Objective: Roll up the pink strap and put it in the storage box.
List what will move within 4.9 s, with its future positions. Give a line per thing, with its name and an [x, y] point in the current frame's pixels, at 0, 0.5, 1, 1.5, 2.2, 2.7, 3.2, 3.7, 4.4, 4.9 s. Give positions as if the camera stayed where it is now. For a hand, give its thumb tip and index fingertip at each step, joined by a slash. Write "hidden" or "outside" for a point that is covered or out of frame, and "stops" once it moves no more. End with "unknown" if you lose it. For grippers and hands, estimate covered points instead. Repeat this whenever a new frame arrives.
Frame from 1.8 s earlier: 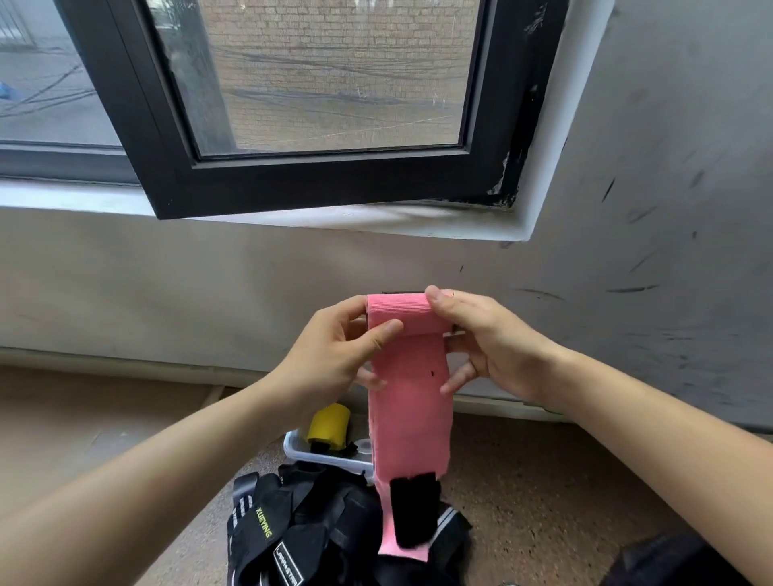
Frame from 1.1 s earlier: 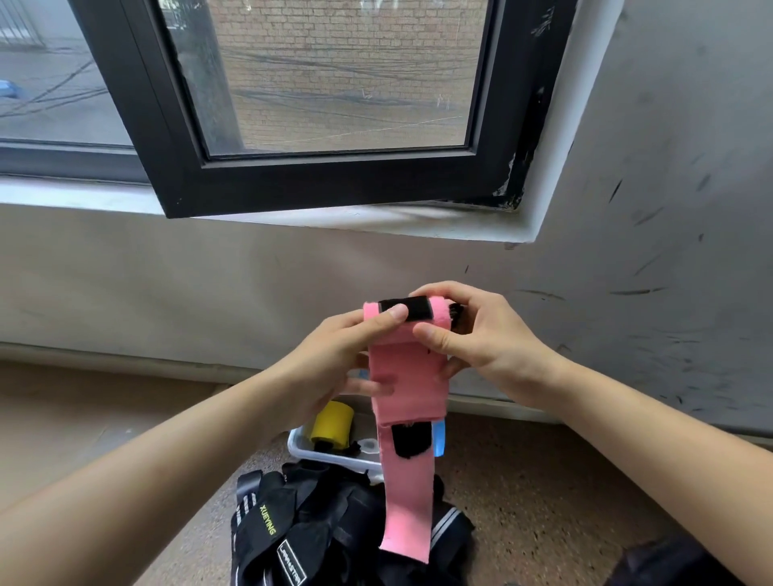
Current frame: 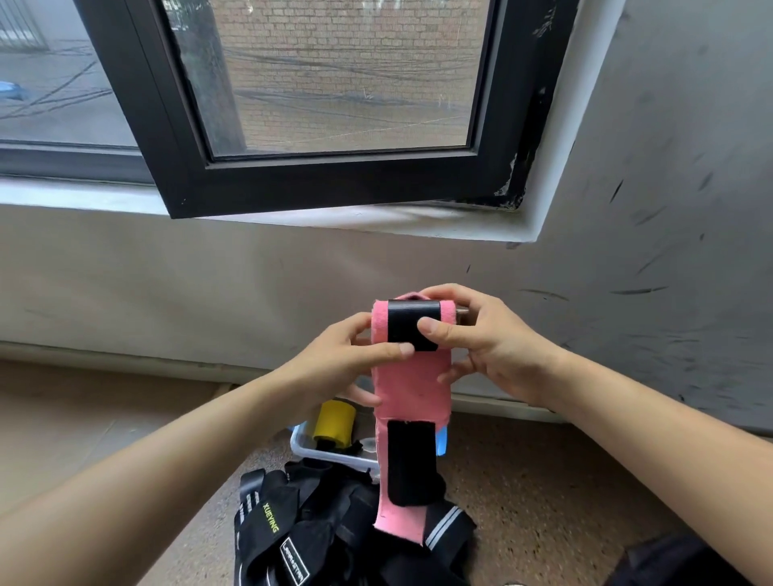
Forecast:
pink strap: [413, 369] [402, 364] [406, 363] [401, 364] [409, 352] [405, 344] [406, 340] [413, 332] [406, 345] [407, 339]
left hand: [414, 349]/[413, 320] [408, 322]/[403, 315] [406, 341]/[394, 301] [398, 312]/[400, 308] [407, 330]/[394, 291] [402, 312]/[408, 299] [403, 320]/[406, 297] [411, 339]/[399, 283] [407, 312]/[409, 312] [406, 343]/[397, 287]
right hand: [421, 325]/[412, 304] [413, 353]/[410, 297] [426, 304]/[403, 313] [416, 335]/[412, 298] [426, 309]/[404, 306] [429, 315]/[419, 280] [424, 356]/[419, 275] [429, 315]/[412, 293] [423, 360]/[418, 288] [430, 300]/[402, 308]

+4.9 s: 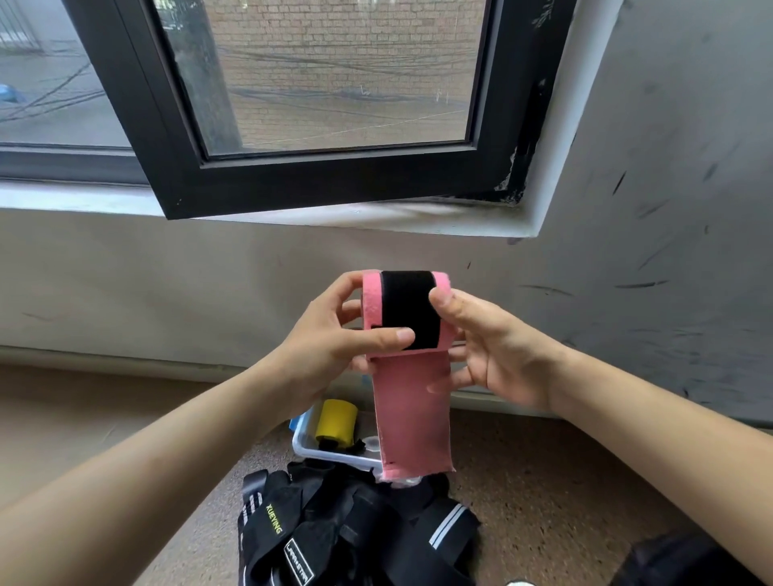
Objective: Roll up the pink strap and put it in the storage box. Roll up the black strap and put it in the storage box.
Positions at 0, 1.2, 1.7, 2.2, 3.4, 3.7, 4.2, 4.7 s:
pink strap: [408, 338] [412, 332] [413, 324] [414, 329] [363, 406] [373, 419] stops
left hand: [407, 342]/[397, 286] [403, 356]/[395, 280] [398, 316]/[394, 307] [403, 365]/[385, 294] [374, 422]/[351, 394] [368, 451]/[357, 415] [369, 461]/[355, 445] [370, 460]/[356, 439]
right hand: [431, 299]/[402, 307] [424, 317]/[413, 291] [430, 357]/[420, 281] [426, 327]/[416, 304] [365, 401]/[375, 391] [371, 411]/[384, 402] [378, 429]/[371, 403] [381, 430]/[369, 413]

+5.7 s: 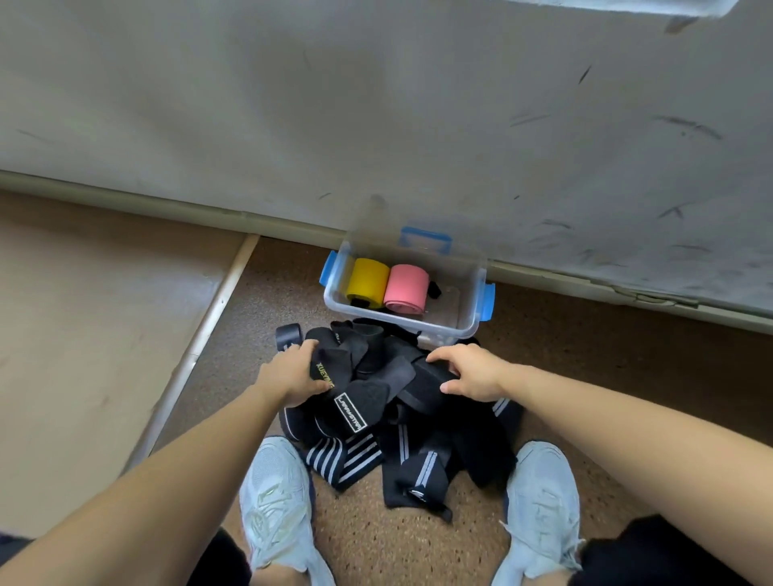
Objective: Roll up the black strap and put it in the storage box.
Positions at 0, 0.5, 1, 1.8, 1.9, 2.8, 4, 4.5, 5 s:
black strap with gray stripes: [441, 399] [485, 411] [488, 414] [486, 423] [492, 424] [465, 386] [484, 423] [481, 422] [451, 386]
black strap with white logo: [360, 405] [360, 405] [360, 405] [394, 390] [360, 371] [372, 403] stops
black strap with yellow lettering: [324, 371] [342, 368] [316, 369] [315, 386] stops
left hand: [330, 384]/[314, 343] [340, 349]/[333, 346] [312, 347]/[312, 340] [391, 382]/[385, 388] [357, 362]/[352, 372] [427, 350]/[433, 336] [439, 324]/[435, 327] [438, 430]/[456, 384] [425, 367]/[419, 329]
right hand: [441, 386]/[428, 356] [477, 374]/[466, 353] [470, 367]/[470, 354] [461, 377]/[465, 372] [482, 380]/[485, 376] [474, 342]/[473, 321] [490, 362]/[489, 352] [523, 429]/[512, 398] [485, 364]/[477, 350]

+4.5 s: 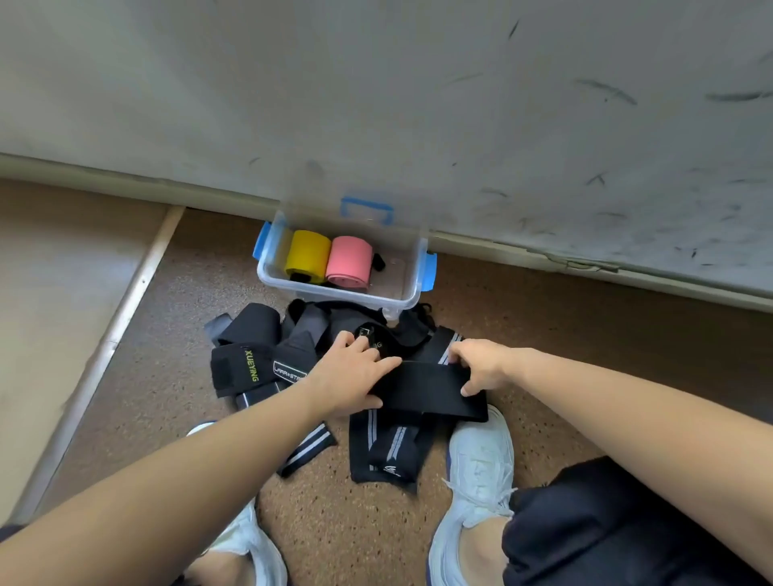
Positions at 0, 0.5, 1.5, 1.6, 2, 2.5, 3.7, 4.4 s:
black strap with gray stripes: [423, 389] [391, 356] [283, 260] [269, 255] [322, 253] [360, 326] [307, 297] [240, 323]
left hand: [382, 400]/[399, 354] [364, 339]/[358, 301] [226, 174]/[240, 185] [195, 165]/[206, 175] [239, 265]/[217, 267] [341, 331]/[343, 303] [295, 299]/[266, 295] [259, 291]/[228, 300]
right hand: [463, 393]/[453, 364] [425, 332]/[417, 319] [332, 312]/[327, 301] [342, 315]/[336, 305] [352, 252]/[343, 244] [359, 316]/[352, 306] [362, 303]/[367, 308] [404, 384]/[391, 357]

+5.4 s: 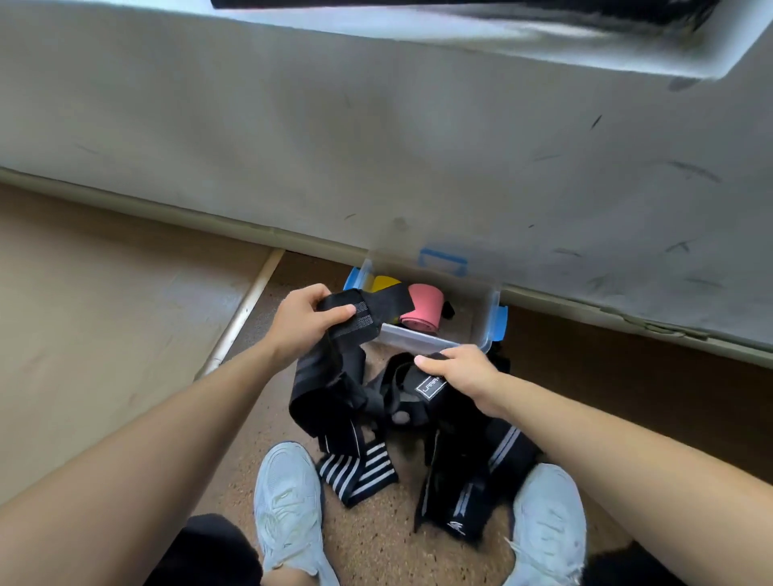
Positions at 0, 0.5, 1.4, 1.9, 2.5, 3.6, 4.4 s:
black strap with gray stripes: [338, 344] [337, 260] [452, 244] [513, 225] [495, 246] [478, 301] [484, 273]
black strap with white logo: [430, 384] [678, 324] hidden hidden outside hidden hidden
left hand: [354, 305]/[330, 315] [353, 188]/[338, 209] [486, 159]/[487, 190] [567, 299]/[496, 187] [469, 244]/[475, 256] [471, 247]/[506, 248] [468, 207]/[476, 232]
right hand: [407, 359]/[422, 366] [526, 256]/[501, 224] [526, 218]/[515, 160] [557, 149]/[556, 152] [601, 192]/[614, 170] [565, 249]/[547, 269] [567, 207]/[525, 221]

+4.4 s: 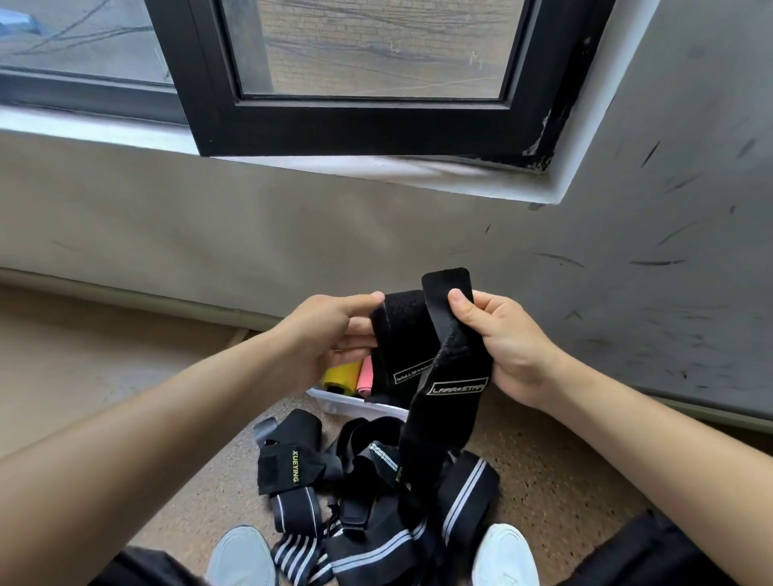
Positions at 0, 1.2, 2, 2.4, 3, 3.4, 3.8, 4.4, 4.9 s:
black strap with gray stripes: [401, 344] [390, 297] [399, 295] [392, 294] [378, 291] [394, 294] [422, 361] [436, 379] [388, 350]
black strap with white logo: [453, 384] [440, 389] [435, 389] [429, 391] [417, 387] [439, 390] [472, 387] [530, 391] [477, 406]
left hand: [384, 297]/[394, 315] [406, 314]/[392, 273] [426, 298]/[390, 286] [413, 298]/[396, 298] [390, 292]/[376, 282] [419, 329]/[390, 282] [391, 292]/[366, 327] [394, 409]/[398, 399] [388, 333]/[393, 328]
right hand: [452, 296]/[427, 306] [431, 306]/[440, 306] [425, 309]/[429, 310] [431, 297]/[432, 316] [421, 327]/[424, 299] [441, 302]/[443, 288] [442, 312]/[437, 306] [497, 324]/[496, 326] [461, 369]/[464, 362]

